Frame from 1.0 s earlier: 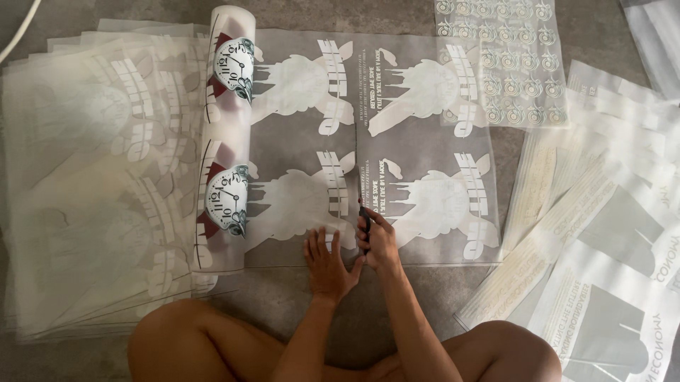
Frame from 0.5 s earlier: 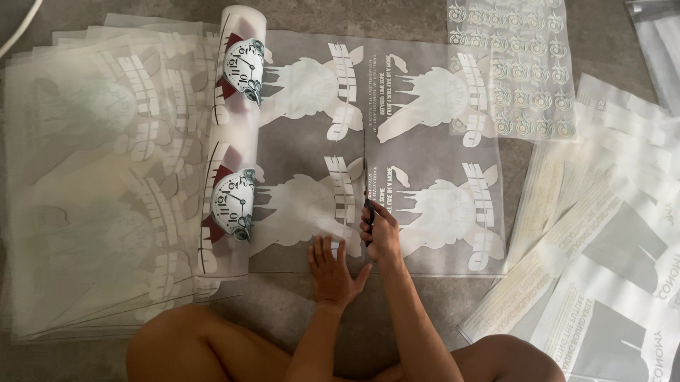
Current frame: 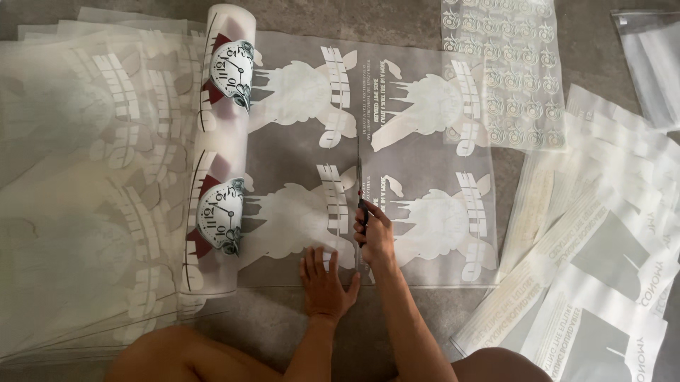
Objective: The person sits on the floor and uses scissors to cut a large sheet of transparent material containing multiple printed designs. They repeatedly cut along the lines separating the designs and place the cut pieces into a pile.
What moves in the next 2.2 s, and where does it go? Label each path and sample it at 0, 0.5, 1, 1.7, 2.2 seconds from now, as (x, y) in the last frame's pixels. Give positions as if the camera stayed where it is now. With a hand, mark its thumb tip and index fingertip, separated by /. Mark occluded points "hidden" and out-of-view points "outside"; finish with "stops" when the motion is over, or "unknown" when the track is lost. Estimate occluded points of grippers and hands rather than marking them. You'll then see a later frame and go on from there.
black-handled scissors: (361, 195) (363, 175) (363, 157) (364, 123) (363, 99)
right hand: (362, 214)/(362, 201) (366, 192)/(364, 182) (365, 171)/(362, 161) (367, 138)/(363, 131) (366, 110)/(360, 98)

